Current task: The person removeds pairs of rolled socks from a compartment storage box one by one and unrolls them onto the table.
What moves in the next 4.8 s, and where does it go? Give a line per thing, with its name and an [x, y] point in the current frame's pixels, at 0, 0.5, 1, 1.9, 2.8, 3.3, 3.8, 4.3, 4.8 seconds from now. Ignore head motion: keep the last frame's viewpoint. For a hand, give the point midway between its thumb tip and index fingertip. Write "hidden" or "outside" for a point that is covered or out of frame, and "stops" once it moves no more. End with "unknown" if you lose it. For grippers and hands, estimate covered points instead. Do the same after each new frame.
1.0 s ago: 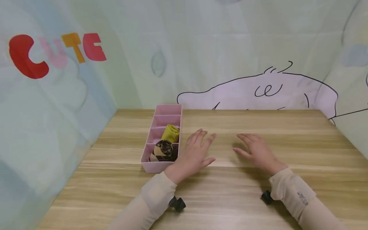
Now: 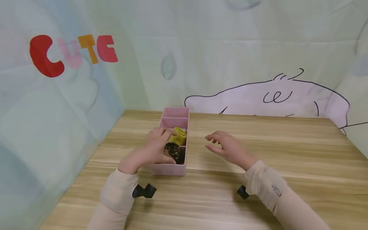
brown argyle sock: [174, 153] [174, 153] [170, 154] [174, 148] [202, 154] [210, 163] [212, 163] [215, 163] [221, 164]
brown argyle sock: [174, 153] [174, 153] [170, 154] [174, 148] [202, 154] [210, 163] [212, 163] [215, 163] [221, 164]
left hand: [169, 148] [156, 154] [154, 155] [155, 155] [154, 154] [155, 153] [171, 152] [194, 161] [206, 163]
right hand: [198, 142] [173, 146] [161, 150] [169, 141] [199, 145] [205, 154] [208, 154] [213, 155] [217, 155]

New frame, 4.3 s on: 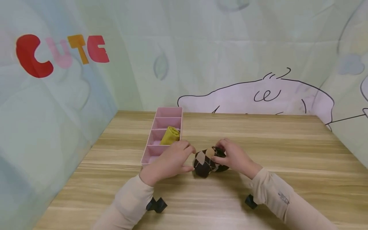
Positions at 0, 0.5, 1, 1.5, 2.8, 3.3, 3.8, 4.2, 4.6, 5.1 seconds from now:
brown argyle sock: [208, 161] [214, 161] [217, 161] [216, 162] [209, 167] stops
brown argyle sock: [208, 161] [214, 161] [217, 161] [216, 162] [208, 163] [207, 160] [207, 157] [206, 155] stops
left hand: [188, 160] [200, 161] [205, 160] [203, 157] [198, 176] [198, 181] stops
right hand: [206, 153] [211, 153] [212, 151] [210, 159] [204, 160] [205, 158] [203, 149] [202, 150] [204, 152] [202, 153]

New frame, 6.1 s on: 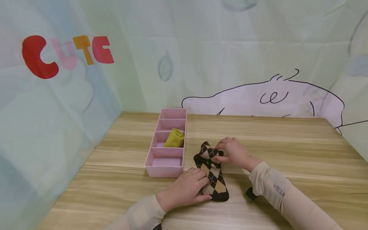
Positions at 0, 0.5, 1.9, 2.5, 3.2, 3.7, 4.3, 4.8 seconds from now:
right hand: [207, 154] [207, 148] [205, 154] [209, 147] [210, 140] [211, 139] [207, 142] [209, 138]

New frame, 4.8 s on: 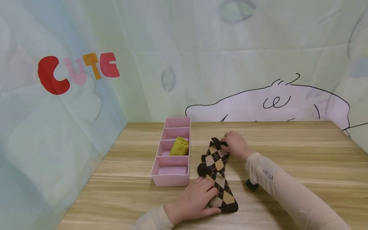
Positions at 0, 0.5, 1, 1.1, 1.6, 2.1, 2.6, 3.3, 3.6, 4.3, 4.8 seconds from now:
brown argyle sock: [216, 174] [216, 171] [217, 171] [216, 171] [216, 170] [217, 171] [217, 171] [225, 167] [231, 168] [240, 173] [240, 177]
left hand: [211, 201] [211, 200] [212, 201] [212, 202] [211, 204] [211, 203] [212, 201] [217, 194] [223, 195] [231, 200] [227, 204]
right hand: [214, 144] [214, 136] [216, 135] [216, 134] [219, 133] [210, 137] [211, 138] [220, 130] [227, 131] [237, 139] [235, 141]

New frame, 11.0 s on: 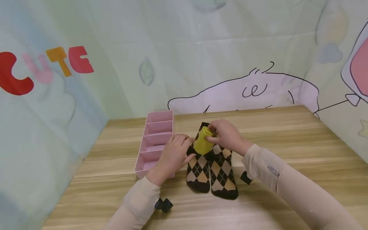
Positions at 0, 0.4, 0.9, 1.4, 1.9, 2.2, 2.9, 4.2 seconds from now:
rolled yellow socks: [205, 141] [213, 147] [226, 153] [237, 159] [245, 163] [248, 163] [252, 167] [245, 167]
left hand: [188, 147] [193, 149] [206, 155] [219, 159] [228, 164] [234, 166] [239, 166] [230, 163]
right hand: [200, 135] [208, 141] [221, 147] [232, 152] [240, 152] [244, 153] [250, 159] [239, 163]

